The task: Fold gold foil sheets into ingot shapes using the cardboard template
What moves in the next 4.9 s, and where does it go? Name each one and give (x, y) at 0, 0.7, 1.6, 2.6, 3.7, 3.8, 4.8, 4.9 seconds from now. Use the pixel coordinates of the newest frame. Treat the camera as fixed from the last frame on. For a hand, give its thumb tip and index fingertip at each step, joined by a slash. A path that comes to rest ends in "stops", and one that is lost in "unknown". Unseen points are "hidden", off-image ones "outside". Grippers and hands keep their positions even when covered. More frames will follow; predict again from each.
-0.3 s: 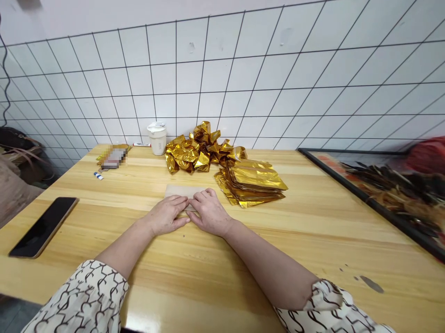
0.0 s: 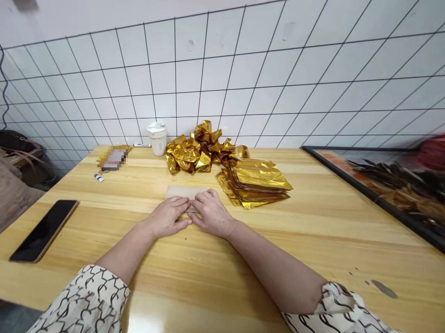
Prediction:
left hand: (189, 222)/(194, 206) (192, 222)/(196, 205) (188, 225)/(192, 207) (194, 218)/(195, 209) (189, 200)/(187, 200) (189, 200)/(186, 201) (180, 200)/(177, 198) (179, 200)/(176, 198)
right hand: (187, 211)/(190, 207) (192, 212)/(191, 209) (187, 216)/(188, 210) (188, 210)/(188, 207) (193, 200)/(192, 202) (193, 199)/(192, 201) (197, 199)/(197, 202) (199, 199)/(199, 201)

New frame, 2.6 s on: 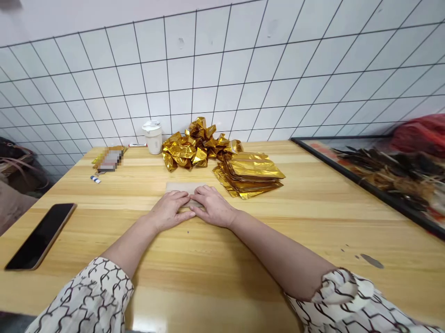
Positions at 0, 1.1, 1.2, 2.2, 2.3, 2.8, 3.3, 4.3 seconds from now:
gold foil sheet with paper backing: (186, 190) (190, 196) (190, 196) (188, 196) (188, 196) stops
left hand: (195, 213)/(195, 204) (188, 195)/(186, 196) (188, 196)/(186, 197) (179, 196)/(176, 195) (178, 197)/(176, 195) (172, 197)/(171, 196) (180, 202)/(195, 203) (182, 199)/(191, 201)
right hand: (188, 205)/(188, 203) (192, 195)/(192, 197) (192, 195)/(191, 197) (196, 194)/(196, 197) (198, 194)/(198, 196) (203, 194)/(203, 195) (203, 193)/(200, 195) (199, 200)/(194, 202)

